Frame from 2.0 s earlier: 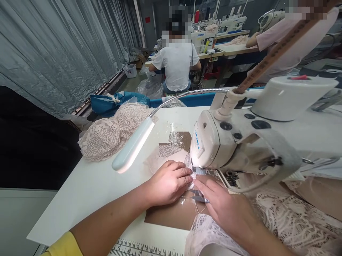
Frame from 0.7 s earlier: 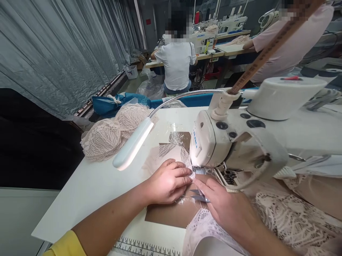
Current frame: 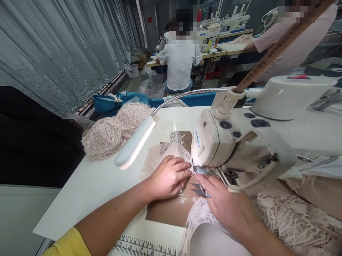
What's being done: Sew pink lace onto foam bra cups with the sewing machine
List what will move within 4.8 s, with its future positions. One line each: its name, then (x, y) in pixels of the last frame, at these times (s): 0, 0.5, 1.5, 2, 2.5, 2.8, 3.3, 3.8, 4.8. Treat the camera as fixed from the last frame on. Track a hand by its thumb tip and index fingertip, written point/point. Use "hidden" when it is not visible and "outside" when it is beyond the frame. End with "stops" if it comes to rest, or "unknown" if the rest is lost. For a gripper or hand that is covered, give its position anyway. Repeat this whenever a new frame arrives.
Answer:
pink lace bra with foam cups: (191, 193) (193, 199) (192, 239) (191, 236) (194, 232) (197, 228) (188, 230) (189, 233) (189, 236)
black thread snips: (201, 191) (204, 187) (208, 194) (211, 194) (215, 192) (217, 190) (196, 197) (197, 198) (192, 196)
left hand: (189, 180)/(194, 175) (185, 182)/(188, 167) (185, 200)/(181, 191) (179, 197)/(176, 194) (178, 197)/(178, 193) (175, 195)/(172, 193) (178, 195)/(181, 192) (180, 198)/(185, 194) (184, 198)/(187, 201)
right hand: (216, 192)/(197, 175) (208, 186)/(196, 175) (192, 191)/(196, 201) (197, 190)/(196, 196) (200, 186)/(198, 184) (205, 184)/(202, 180) (198, 203)/(190, 184) stops

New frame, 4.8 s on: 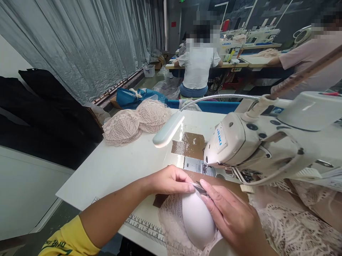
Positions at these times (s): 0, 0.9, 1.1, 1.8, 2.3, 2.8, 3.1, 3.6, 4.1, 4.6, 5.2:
black thread snips: (203, 191) (216, 197) (216, 196) (215, 194) (215, 194) (208, 191) (208, 189) (207, 190) (207, 189) (207, 189) (226, 199)
left hand: (197, 190)/(198, 194) (193, 197)/(197, 182) (201, 198)/(199, 191) (199, 187)/(199, 190) (200, 185)/(199, 192) (200, 185)/(197, 192) (202, 184)/(198, 192) (202, 185)/(197, 193) (201, 185)/(197, 193) (201, 186)/(196, 193) (199, 189)/(192, 190)
right hand: (207, 198)/(202, 179) (205, 191)/(200, 176) (205, 192)/(199, 178) (211, 195)/(206, 180) (212, 194)/(208, 180) (210, 193)/(208, 180) (210, 193)/(209, 181) (211, 194)/(208, 180) (210, 194)/(208, 179) (210, 194)/(208, 180) (208, 192)/(206, 189)

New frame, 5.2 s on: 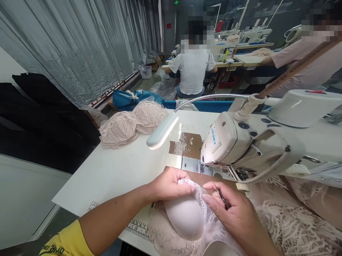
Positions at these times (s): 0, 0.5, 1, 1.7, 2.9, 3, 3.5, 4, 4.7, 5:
pink lace bra with foam cups: (194, 224) (195, 228) (194, 229) (194, 229) (194, 230) (194, 230) (189, 237) (187, 240) (189, 245) (187, 244)
black thread snips: (222, 198) (212, 197) (213, 196) (210, 196) (217, 202) (224, 216) (195, 220) (199, 220) (206, 194) (203, 193)
left hand: (196, 189)/(190, 190) (195, 192)/(194, 196) (195, 192)/(193, 196) (195, 194)/(191, 198) (193, 193)/(191, 197) (193, 193)/(190, 197) (194, 202)/(177, 189) (185, 181)/(179, 177) (184, 182)/(181, 178) (184, 184)/(181, 179)
right hand: (205, 191)/(203, 188) (201, 191)/(198, 199) (203, 190)/(204, 201) (203, 192)/(208, 205) (204, 201)/(215, 216) (209, 220)/(221, 235) (197, 220)/(197, 227) (191, 223)/(191, 223) (199, 195)/(193, 187) (198, 193)/(191, 188)

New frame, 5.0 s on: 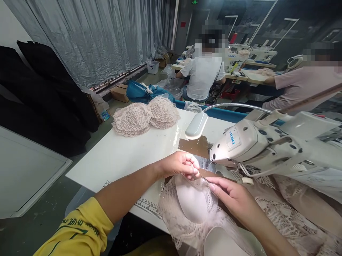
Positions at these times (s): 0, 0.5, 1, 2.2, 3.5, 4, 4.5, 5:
pink lace bra with foam cups: (202, 218) (201, 215) (201, 213) (207, 216) (202, 206) (202, 208) (204, 210) (205, 209)
black thread snips: (213, 183) (203, 179) (210, 175) (217, 184) (216, 182) (215, 179) (215, 183) (218, 183)
left hand: (202, 173)/(197, 170) (201, 165)/(195, 162) (195, 155)/(195, 156) (211, 187)/(207, 187) (201, 178)/(196, 176) (209, 180)/(205, 180) (212, 185)/(203, 187) (204, 184)/(197, 184)
right hand: (209, 183)/(200, 179) (203, 180)/(198, 173) (206, 176)/(203, 172) (217, 182)/(207, 179) (207, 179)/(206, 181) (214, 179)/(205, 175) (210, 180)/(205, 183) (208, 180)/(204, 183)

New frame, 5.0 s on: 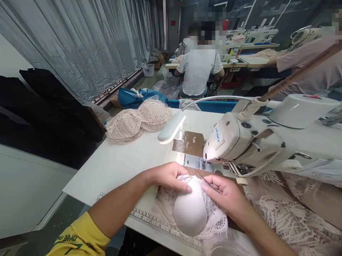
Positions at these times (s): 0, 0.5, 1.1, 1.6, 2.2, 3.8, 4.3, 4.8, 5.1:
pink lace bra with foam cups: (198, 217) (197, 219) (198, 219) (197, 220) (196, 217) (194, 217) (196, 218) (151, 173) (128, 107)
black thread snips: (212, 186) (212, 186) (214, 186) (207, 186) (209, 188) (262, 230) (206, 173) (170, 136) (153, 118)
left hand: (194, 189)/(189, 188) (199, 188)/(192, 187) (201, 187)/(200, 189) (201, 187)/(198, 192) (197, 183)/(196, 185) (184, 156)/(189, 176) (191, 193)/(191, 191) (135, 170)/(131, 171) (114, 120)/(117, 117)
right hand: (200, 183)/(198, 187) (198, 182)/(199, 185) (211, 181)/(203, 180) (204, 186)/(199, 188) (208, 190)/(203, 181) (233, 222)/(228, 213) unknown

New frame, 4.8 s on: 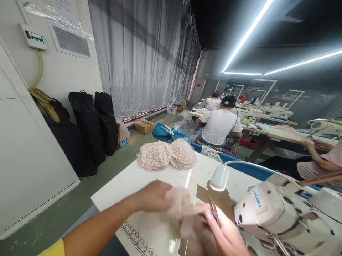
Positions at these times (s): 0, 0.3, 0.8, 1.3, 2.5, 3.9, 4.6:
pink lace bra with foam cups: (184, 213) (170, 142) (168, 151) stops
black thread snips: (205, 182) (189, 158) (220, 226) outside hidden outside outside
pink lace and mesh cup panel: hidden hidden hidden hidden outside outside (138, 210)
pink lace and mesh cup panel: hidden hidden hidden hidden outside (189, 243) (194, 243)
left hand: (170, 204)/(167, 203) (158, 149)/(162, 148) (164, 167)/(163, 147) (174, 207)/(176, 190) outside outside (186, 243)/(186, 231)

